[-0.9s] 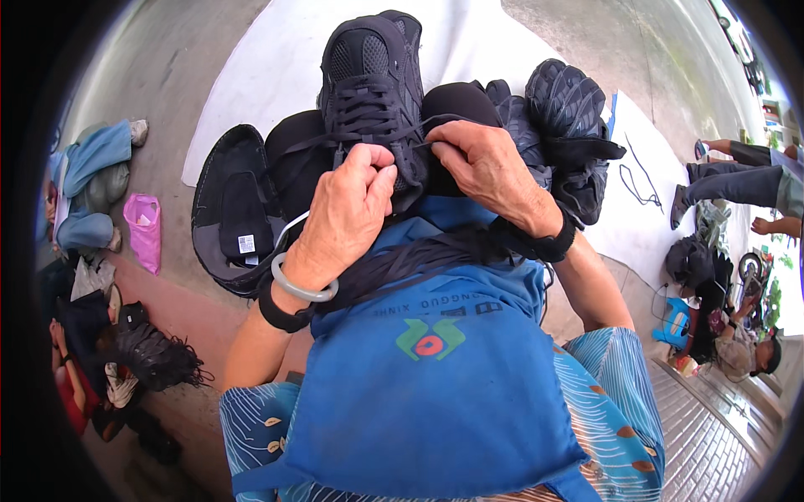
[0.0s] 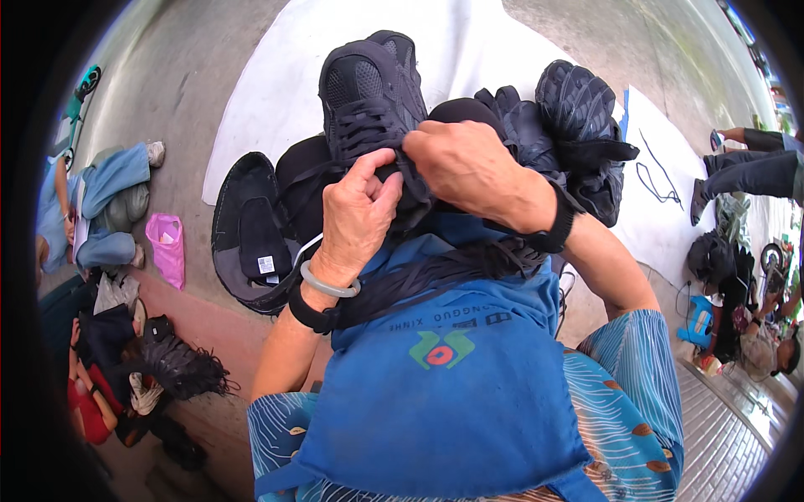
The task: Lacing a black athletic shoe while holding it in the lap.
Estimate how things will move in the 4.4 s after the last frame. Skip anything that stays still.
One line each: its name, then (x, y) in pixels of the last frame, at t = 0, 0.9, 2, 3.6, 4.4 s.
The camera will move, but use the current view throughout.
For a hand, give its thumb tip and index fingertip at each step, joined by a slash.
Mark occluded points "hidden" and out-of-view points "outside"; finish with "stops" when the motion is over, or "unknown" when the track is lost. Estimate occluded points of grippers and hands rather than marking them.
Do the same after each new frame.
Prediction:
black flat shoelace: (381, 146) (373, 164) (382, 190) (379, 210) (381, 210)
left hand: (397, 176)/(395, 155) (391, 249)/(390, 259) (420, 282)/(429, 304) (349, 166)/(343, 163) (346, 173)/(342, 178)
right hand: (420, 166)/(424, 155) (426, 212)/(416, 170) (448, 216)/(437, 234) (366, 273)/(370, 285) (388, 286)/(399, 302)

